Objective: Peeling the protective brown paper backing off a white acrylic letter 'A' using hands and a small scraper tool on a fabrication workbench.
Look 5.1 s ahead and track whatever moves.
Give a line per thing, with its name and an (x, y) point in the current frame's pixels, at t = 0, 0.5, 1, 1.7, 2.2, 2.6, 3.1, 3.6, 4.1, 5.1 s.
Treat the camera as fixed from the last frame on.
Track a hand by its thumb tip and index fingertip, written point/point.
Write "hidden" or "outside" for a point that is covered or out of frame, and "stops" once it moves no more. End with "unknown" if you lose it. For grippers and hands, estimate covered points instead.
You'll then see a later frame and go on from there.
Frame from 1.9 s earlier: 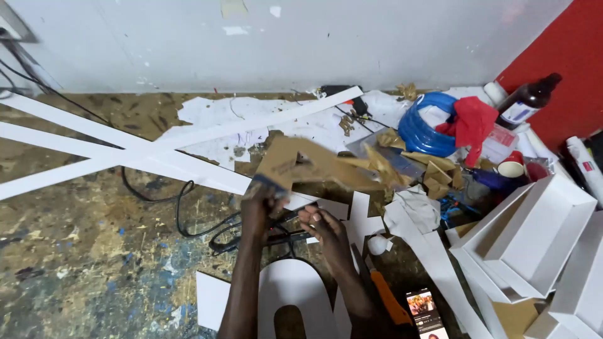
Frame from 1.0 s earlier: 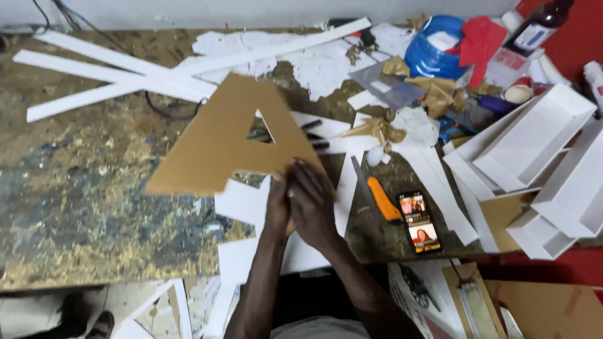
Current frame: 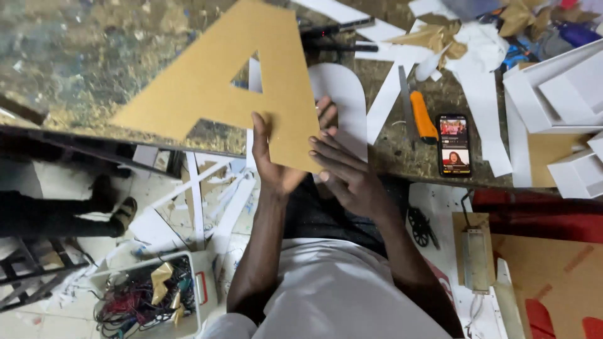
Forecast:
white acrylic letter A: (236, 94) (242, 98) (225, 54) (309, 94) (315, 94) (311, 93) (312, 88) (319, 85) (318, 91) (312, 93)
left hand: (255, 116)/(304, 95) (253, 121)/(293, 97) (245, 102)/(258, 75) (304, 121)/(294, 85) (312, 118)/(300, 85) (306, 121)/(296, 86) (312, 117)/(302, 78) (311, 116)/(303, 82) (310, 119)/(303, 87) (296, 122)/(289, 92)
right hand: (319, 172)/(309, 152) (327, 172)/(316, 156) (304, 184)/(294, 169) (313, 189)/(310, 186) (320, 188)/(314, 182) (315, 186)/(308, 180) (315, 184)/(308, 179) (315, 184)/(309, 180) (315, 174)/(312, 170) (316, 176)/(313, 178)

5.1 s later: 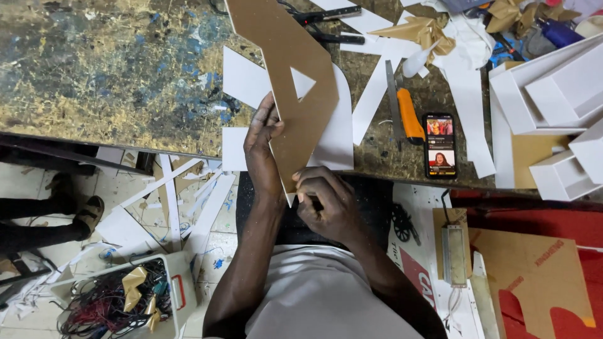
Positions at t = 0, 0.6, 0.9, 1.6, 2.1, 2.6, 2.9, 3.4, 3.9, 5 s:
white acrylic letter A: (295, 99) (300, 87) (290, 94) (295, 90) (306, 65) (328, 96) (305, 110) (310, 110) (299, 102) (312, 117)
brown paper backing: (297, 127) (303, 112) (303, 129) (311, 125) (315, 114) (332, 128) (316, 137) (317, 150) (332, 145) (335, 138)
left hand: (278, 129)/(269, 95) (259, 121)/(277, 95) (303, 166)/(271, 113) (284, 179)/(271, 129) (295, 170)/(278, 110) (313, 171)/(301, 124) (282, 144)/(274, 125) (253, 108)/(254, 104) (227, 108)/(239, 103) (295, 156)/(288, 154)
right hand: (301, 192)/(298, 194) (292, 173)/(296, 172) (303, 157)/(303, 156) (342, 104)/(338, 106) (294, 144)/(323, 91) (320, 133)/(328, 140) (312, 136)/(317, 137) (320, 154)/(316, 133) (357, 166)/(348, 137) (340, 109)/(335, 115)

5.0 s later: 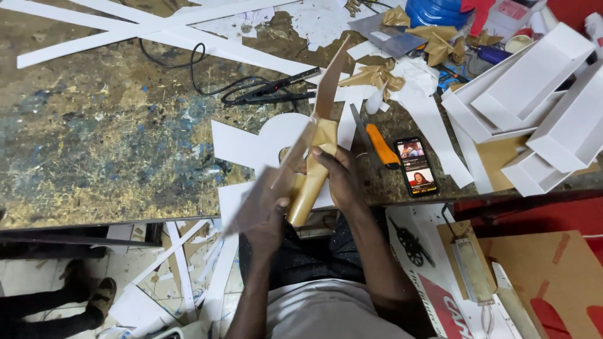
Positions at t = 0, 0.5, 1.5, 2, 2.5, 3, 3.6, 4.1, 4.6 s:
white acrylic letter A: (292, 160) (294, 159) (260, 135) (278, 143) (292, 145) (275, 130) (339, 120) (301, 116) (288, 148)
brown paper backing: (313, 174) (315, 184) (296, 182) (323, 181) (336, 182) (335, 183) (331, 220) (306, 216) (311, 209)
left hand: (283, 196)/(277, 196) (289, 205)/(271, 195) (242, 144)/(225, 148) (251, 139)/(251, 135) (254, 137)/(255, 125) (263, 137)/(256, 131) (335, 209)/(335, 144) (273, 203)/(276, 176) (188, 154)/(203, 151)
right hand: (311, 149)/(310, 155) (307, 162)/(310, 167) (328, 175)/(354, 135) (289, 203)/(283, 206) (336, 185)/(336, 186) (360, 175)/(338, 163) (306, 186)/(315, 158) (299, 200)/(290, 172) (327, 202)/(320, 188)

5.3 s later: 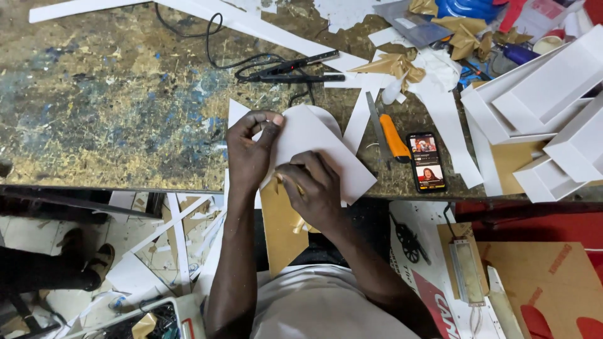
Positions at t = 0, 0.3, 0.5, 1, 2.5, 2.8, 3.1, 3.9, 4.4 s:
white acrylic letter A: (306, 160) (307, 161) (304, 163) (303, 174) (316, 170) (313, 170) (313, 166) (310, 147) (308, 142)
brown paper backing: (287, 221) (290, 222) (293, 223) (292, 228) (298, 231) (298, 229) (300, 226) (307, 224) (317, 218)
left hand: (282, 116)/(279, 117) (281, 117)/(280, 118) (276, 121)/(275, 122) (285, 169)/(286, 176) (312, 165)/(316, 184) (305, 162)/(308, 179) (306, 161)/(309, 179) (282, 141)/(290, 152) (279, 128)/(281, 141)
right hand: (279, 171)/(277, 170) (283, 170)/(283, 173) (290, 184)/(286, 186) (285, 199)/(284, 202) (325, 171)/(319, 175) (327, 175)/(324, 181) (327, 175)/(318, 173) (300, 207)/(298, 188) (320, 202)/(313, 205)

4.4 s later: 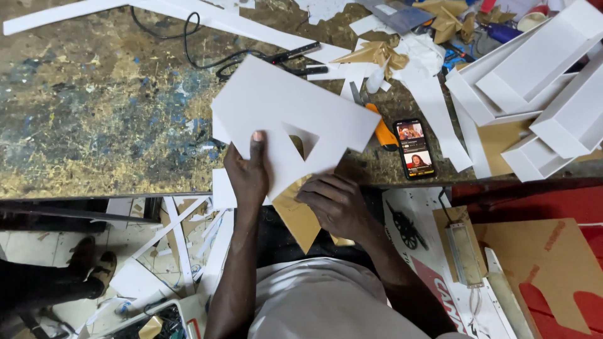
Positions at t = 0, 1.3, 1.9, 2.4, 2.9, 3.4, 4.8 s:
white acrylic letter A: (287, 137) (246, 127) (244, 132) (176, 122) (228, 108) (237, 121) (266, 153)
brown paper backing: (301, 212) (281, 211) (288, 204) (343, 228) (319, 219) (305, 221) (355, 199)
left hand: (256, 124)/(260, 137) (177, 154)/(157, 174) (183, 138)/(159, 148) (138, 143)/(119, 168) (172, 121)/(159, 136) (190, 126)/(175, 129) (214, 154)/(204, 160)
right hand: (304, 195)/(298, 199) (278, 201)/(260, 198) (292, 209)/(293, 208) (341, 207)/(333, 200) (285, 191)/(279, 190) (289, 197)/(286, 202) (351, 168)/(358, 164)

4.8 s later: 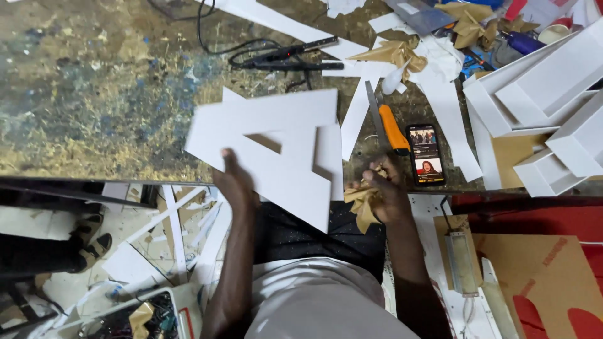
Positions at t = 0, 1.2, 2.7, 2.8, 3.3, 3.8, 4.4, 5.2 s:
white acrylic letter A: (278, 146) (303, 150) (305, 150) (301, 145) (300, 147) (300, 138) (270, 113) (299, 140)
brown paper backing: (366, 200) (304, 170) hidden hidden hidden hidden hidden hidden
flat metal scraper blade: (376, 113) (376, 113) (376, 113) (377, 105) (378, 111) (399, 119) (299, 115) (311, 92)
left hand: (226, 142)/(213, 148) (300, 151)/(292, 123) (305, 162)/(294, 148) (292, 165)/(278, 148) (296, 208)/(302, 167) (290, 181)/(299, 151) (244, 127)/(242, 131) (278, 145)/(272, 145)
right hand: (365, 168)/(371, 164) (306, 195)/(305, 151) (366, 143)/(373, 127) (369, 144)/(375, 126) (376, 147)/(379, 128) (400, 145)/(406, 125) (306, 164)/(311, 126) (323, 150)/(316, 118)

